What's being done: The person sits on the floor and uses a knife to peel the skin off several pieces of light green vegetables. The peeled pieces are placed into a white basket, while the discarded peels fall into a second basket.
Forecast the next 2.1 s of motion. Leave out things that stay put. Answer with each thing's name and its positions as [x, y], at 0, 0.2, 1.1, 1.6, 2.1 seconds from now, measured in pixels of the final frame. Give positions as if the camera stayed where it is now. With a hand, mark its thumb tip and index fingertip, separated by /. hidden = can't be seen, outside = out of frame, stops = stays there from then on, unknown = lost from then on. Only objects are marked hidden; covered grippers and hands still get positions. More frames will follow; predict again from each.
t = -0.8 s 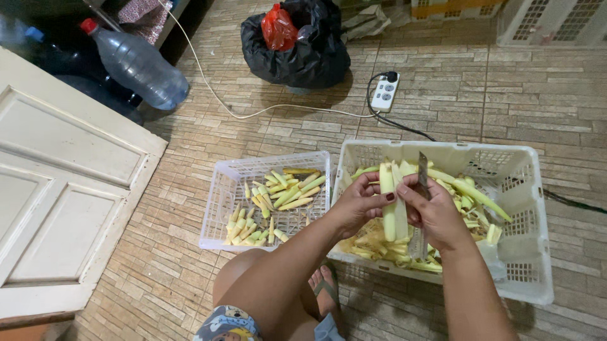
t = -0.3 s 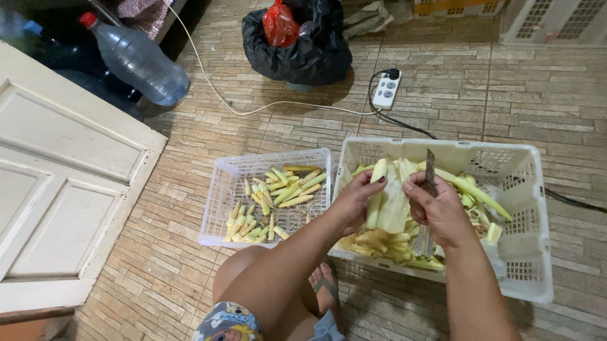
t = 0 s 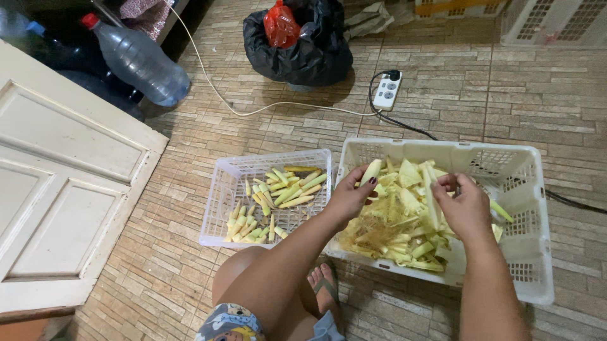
metal knife: [456, 192] [447, 189] [393, 173] [414, 180] [390, 185]
pale green baby corn ear: [370, 175] [378, 178] [381, 179] [381, 184] [377, 175]
pale green corn husk: [431, 195] [429, 215] hidden hidden hidden
left hand: [374, 179]/[374, 168] [379, 179]/[381, 168] [386, 187]/[386, 171] [388, 198]/[383, 172] [378, 185]/[372, 169]
right hand: [428, 189]/[438, 183] [429, 178]/[430, 168] [401, 183]/[396, 169] [421, 180]/[418, 161] [400, 189]/[397, 161]

